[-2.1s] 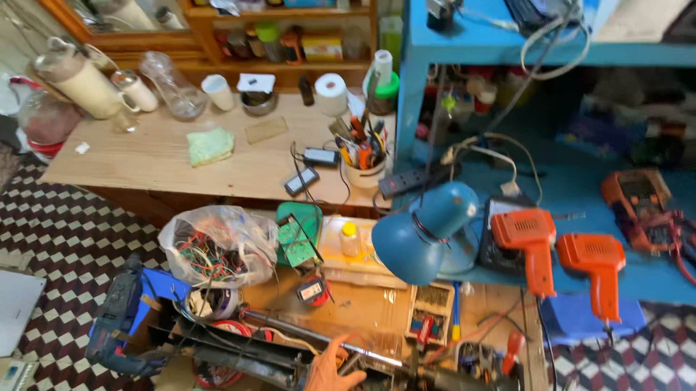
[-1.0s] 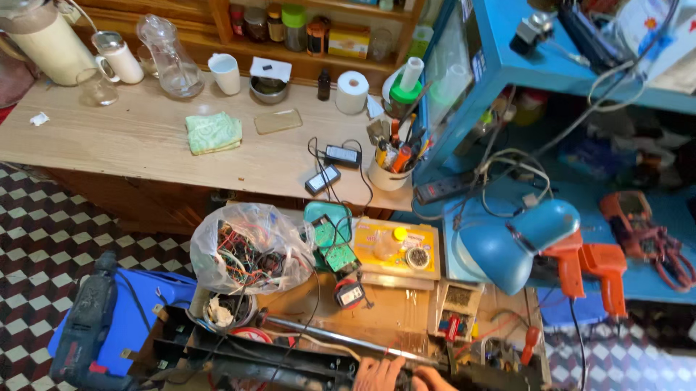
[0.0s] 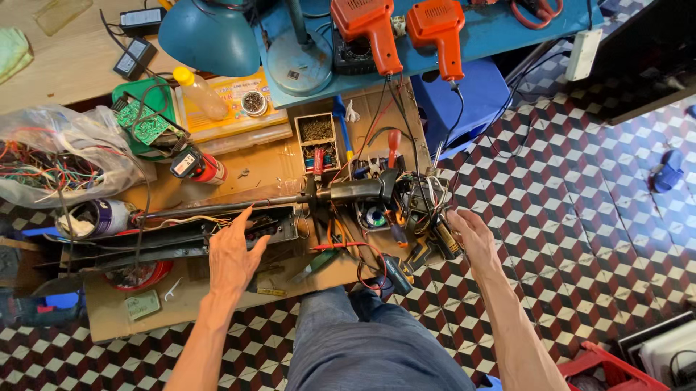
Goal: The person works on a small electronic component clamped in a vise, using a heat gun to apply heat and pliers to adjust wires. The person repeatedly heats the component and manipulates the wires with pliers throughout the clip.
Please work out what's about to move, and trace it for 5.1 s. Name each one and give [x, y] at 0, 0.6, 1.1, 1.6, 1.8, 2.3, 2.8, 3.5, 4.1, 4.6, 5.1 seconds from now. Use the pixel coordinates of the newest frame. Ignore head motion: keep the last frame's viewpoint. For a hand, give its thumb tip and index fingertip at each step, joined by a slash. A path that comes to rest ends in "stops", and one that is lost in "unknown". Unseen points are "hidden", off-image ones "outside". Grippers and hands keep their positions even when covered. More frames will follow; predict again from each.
chrome fan pole with motor: [335, 193] [335, 193] [336, 199] [331, 192] [332, 190] [328, 187] [325, 188] [318, 187] [324, 190] stops
left hand: [268, 240]/[250, 209] [369, 266]/[356, 246] [370, 241]/[358, 228] [387, 226]/[378, 211] [408, 234]/[400, 217] [411, 215]/[394, 228] [386, 219]/[360, 212] [371, 251]/[363, 251] [398, 192]/[392, 194] [388, 179]/[379, 177] [357, 203]/[360, 203]
right hand: [455, 216]/[456, 212] [450, 199]/[443, 194] [445, 196]/[444, 194] [451, 183]/[452, 178] [458, 178]/[457, 174] [459, 172]/[458, 173] [456, 168]/[454, 170] [448, 167]/[446, 166] [452, 169]/[451, 169] [451, 169]/[450, 168] [449, 172]/[446, 172]

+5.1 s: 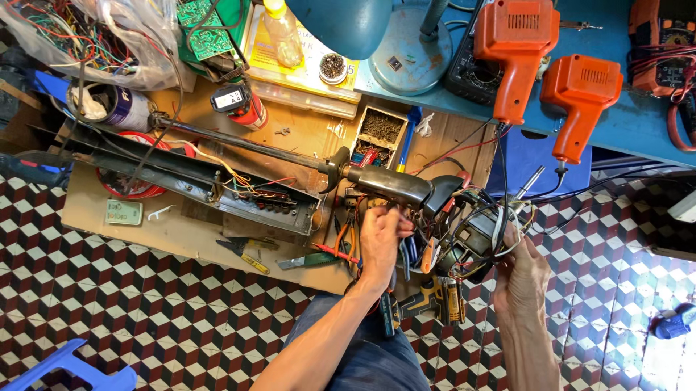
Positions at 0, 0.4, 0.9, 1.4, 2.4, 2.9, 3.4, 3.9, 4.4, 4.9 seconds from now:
red and black needle-nose pliers: hidden [389, 248] [343, 318] [323, 334] [335, 339] [304, 291] [316, 249] [291, 207] [280, 192] [279, 192]
push-button switch block with wires: [274, 203] [274, 203] [274, 203] [274, 203] hidden hidden [286, 199] [289, 165] [287, 171] [286, 173]
chrome fan pole with motor: [361, 177] [362, 182] [372, 194] [368, 194] [369, 200] stops
left hand: [394, 211]/[395, 211] [370, 232]/[382, 234] [314, 269]/[333, 268] [280, 284]/[301, 280] [233, 210]/[240, 197] [260, 204]/[265, 200] [248, 189]/[243, 171] [260, 152]/[259, 129] [261, 157]/[265, 130] [262, 156]/[264, 134]
right hand: [511, 230]/[504, 225] [505, 238]/[500, 232] [497, 253]/[487, 252] [482, 255]/[479, 249] [371, 311]/[338, 313] [296, 273]/[292, 276] [293, 236]/[294, 236] [280, 207]/[275, 218] [275, 196]/[267, 207] [275, 196]/[266, 212]

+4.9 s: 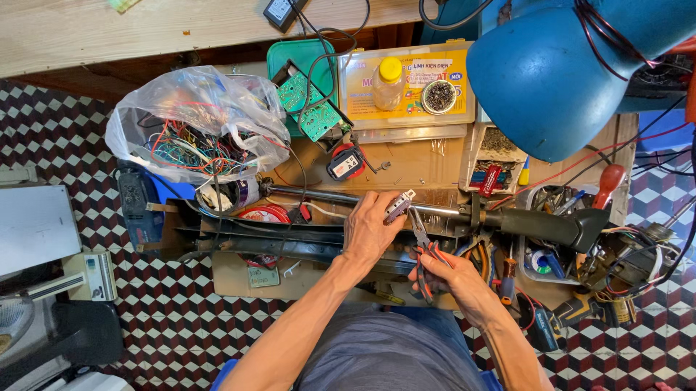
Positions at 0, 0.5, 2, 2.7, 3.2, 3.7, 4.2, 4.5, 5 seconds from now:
red and black needle-nose pliers: [425, 248] [421, 246] [418, 246] [414, 249] [414, 252] [416, 255] [417, 257] [417, 256] [451, 257]
push-button switch block with wires: [399, 206] [399, 207] [398, 211] [402, 210] [403, 212] [402, 214] [403, 215] [403, 214] [384, 217]
left hand: [401, 217]/[397, 194] [401, 218]/[396, 195] [400, 220]/[395, 195] [404, 216]/[402, 197] [402, 219]/[403, 202] [404, 222]/[402, 206] [405, 223]/[403, 207] [404, 224]/[403, 207] [387, 195]/[389, 198]
right hand: [426, 255]/[416, 268] [423, 252]/[411, 259] [420, 249]/[407, 258] [415, 254]/[405, 266] [415, 257]/[407, 270] [417, 259]/[409, 273] [417, 260]/[410, 274] [418, 260]/[408, 274] [450, 262]/[436, 261]

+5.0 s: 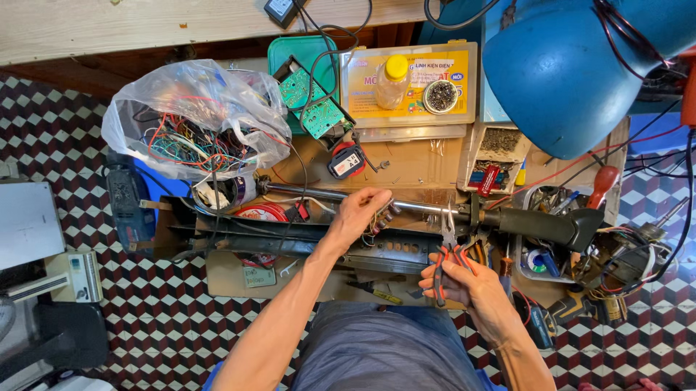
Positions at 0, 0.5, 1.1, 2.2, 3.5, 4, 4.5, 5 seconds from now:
red and black needle-nose pliers: [449, 255] [441, 257] [438, 258] [442, 242] hidden hidden hidden hidden
push-button switch block with wires: [382, 216] [378, 201] [381, 201] [372, 205] [406, 248] [399, 253] [400, 251] [404, 248]
left hand: [386, 194]/[388, 196] [378, 179]/[389, 188] [383, 178]/[392, 192] [378, 181]/[389, 191] [394, 228]/[406, 204] [369, 228]/[380, 189] [361, 250]/[369, 236] [383, 280]/[393, 265]
right hand: [448, 261]/[434, 260] [440, 267]/[429, 267] [436, 270]/[427, 272] [438, 252]/[443, 250] [419, 256]/[418, 242] [423, 253]/[417, 251] [419, 268]/[419, 246] [420, 266]/[420, 245]

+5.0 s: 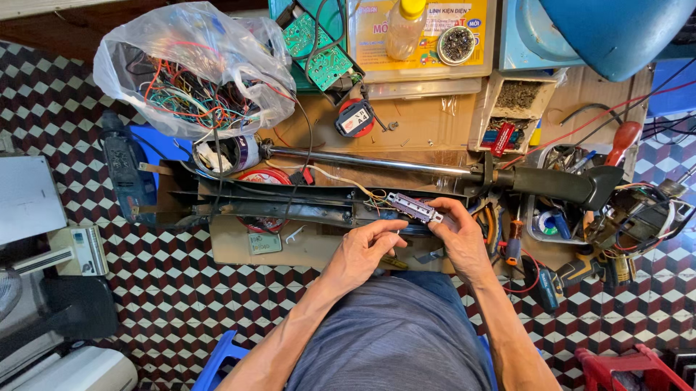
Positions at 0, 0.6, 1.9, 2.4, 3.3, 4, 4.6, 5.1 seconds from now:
push-button switch block with wires: [414, 207] [415, 207] [415, 205] [417, 202] [420, 195] [415, 191] [423, 215] [413, 217]
left hand: [394, 237]/[404, 223] [415, 233]/[420, 225] [420, 233]/[415, 223] [399, 186]/[401, 177] [416, 151]/[411, 156] [388, 188]/[381, 184] [407, 205]/[418, 205] [403, 209]/[409, 211]
right hand: [431, 225]/[430, 205] [432, 224]/[431, 205] [431, 220]/[431, 203] [437, 200]/[431, 192] [442, 186]/[431, 198] [438, 186]/[430, 197] [452, 223]/[436, 235] outside

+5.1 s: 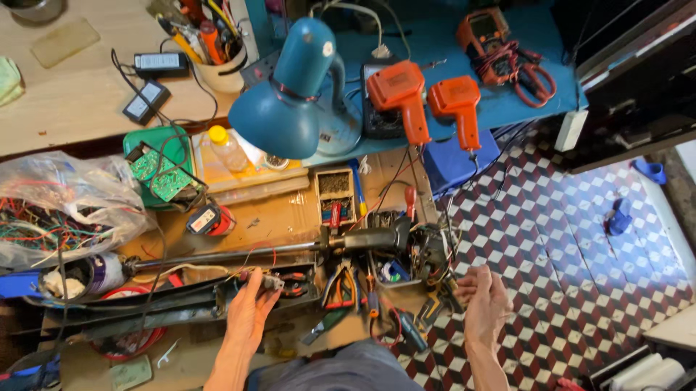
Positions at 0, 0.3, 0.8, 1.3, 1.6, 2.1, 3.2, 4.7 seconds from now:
orange soldering gun: [399, 93] [399, 93] [395, 103] [435, 129] [430, 239] [321, 260] stops
right hand: [482, 268]/[467, 271] [494, 137]/[498, 134] [404, 127]/[425, 108] [474, 178]/[473, 169] [435, 234]/[433, 226] [322, 282]/[322, 268] [316, 288]/[317, 267] [316, 289]/[318, 265]

